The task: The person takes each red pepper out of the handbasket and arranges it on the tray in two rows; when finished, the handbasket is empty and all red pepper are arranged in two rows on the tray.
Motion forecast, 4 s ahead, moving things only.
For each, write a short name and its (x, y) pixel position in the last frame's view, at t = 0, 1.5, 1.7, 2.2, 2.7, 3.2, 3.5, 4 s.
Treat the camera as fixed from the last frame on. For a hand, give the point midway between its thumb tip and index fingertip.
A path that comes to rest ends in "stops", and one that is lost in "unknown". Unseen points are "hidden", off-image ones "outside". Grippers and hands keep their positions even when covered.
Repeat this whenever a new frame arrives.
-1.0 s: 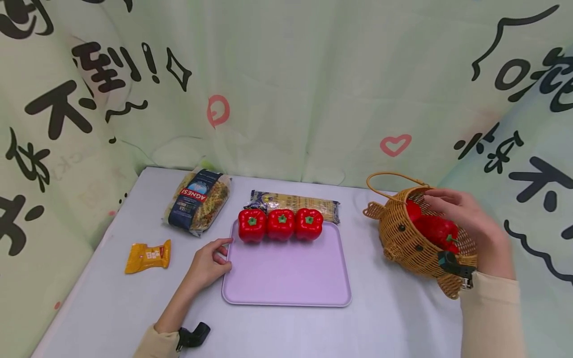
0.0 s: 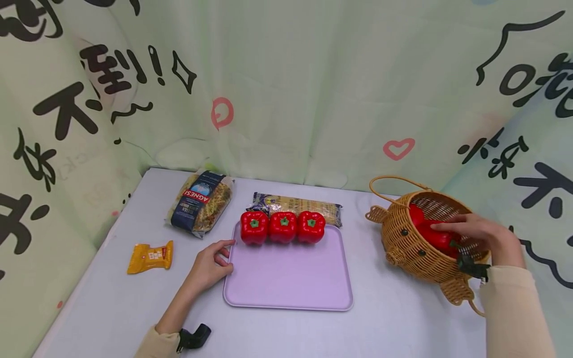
red bell pepper: (437, 237) hidden (435, 217) (435, 212) (410, 210) (381, 214) (366, 218) (351, 226)

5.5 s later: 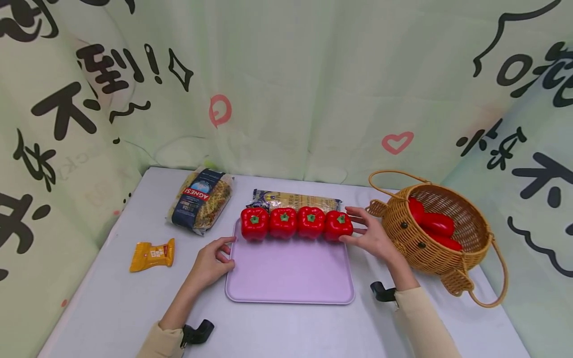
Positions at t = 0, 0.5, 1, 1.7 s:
right hand: (349, 222) (360, 214) (384, 200) (424, 184)

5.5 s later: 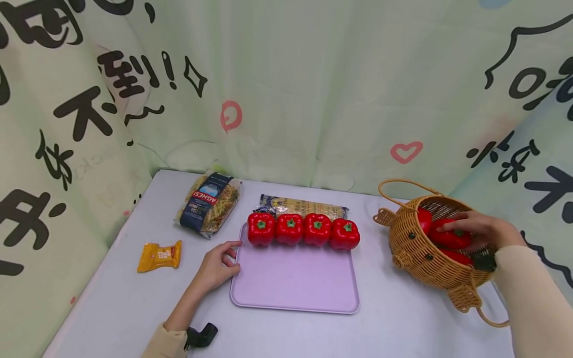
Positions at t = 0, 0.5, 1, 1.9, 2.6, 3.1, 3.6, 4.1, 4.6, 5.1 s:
red bell pepper: (449, 234) (452, 224) (454, 214) (449, 208) (429, 208) (412, 212) (392, 215) (369, 219) (348, 228) (329, 234)

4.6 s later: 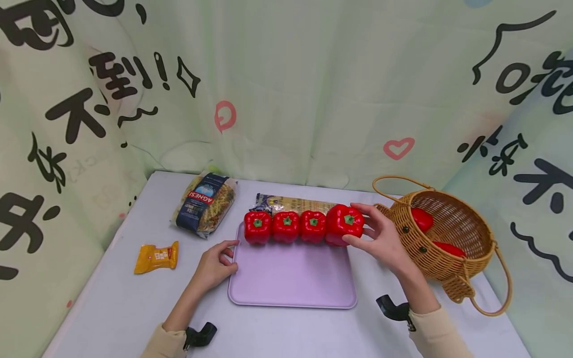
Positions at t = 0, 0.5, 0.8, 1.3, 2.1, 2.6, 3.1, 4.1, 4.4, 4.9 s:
red bell pepper: (344, 225) (325, 230) (315, 237) (303, 243) (271, 254) (261, 256) (257, 255) stops
right hand: (354, 220) (335, 226) (324, 232) (314, 236) (281, 249) (274, 250) (268, 249) (286, 241) (297, 237) (330, 221)

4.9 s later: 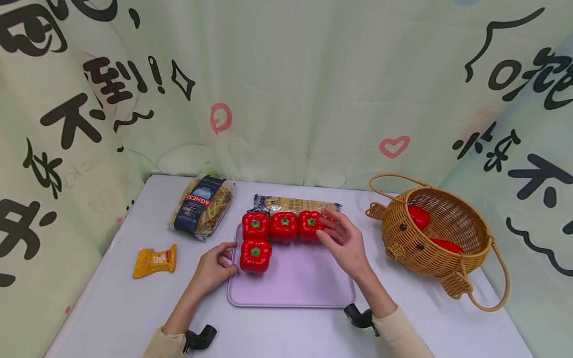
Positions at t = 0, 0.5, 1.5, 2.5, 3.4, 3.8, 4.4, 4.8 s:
red bell pepper: (418, 217) (418, 217) (418, 217) (418, 217) (420, 220) (422, 214) (427, 205) (435, 199)
right hand: (327, 220) (365, 202) (417, 190) (426, 205) (421, 207) (425, 203) (437, 198) (444, 193)

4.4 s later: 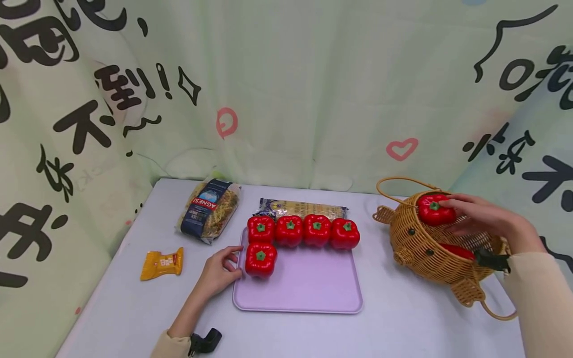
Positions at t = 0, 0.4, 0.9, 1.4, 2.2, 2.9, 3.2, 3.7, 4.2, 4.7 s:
red bell pepper: (436, 209) (443, 202) (429, 203) (404, 216) (351, 246) (320, 256) (309, 259) (297, 261) (294, 260) (292, 259)
right hand: (447, 201) (454, 196) (445, 198) (422, 212) (367, 237) (336, 246) (325, 250) (312, 254) (309, 252) (315, 249)

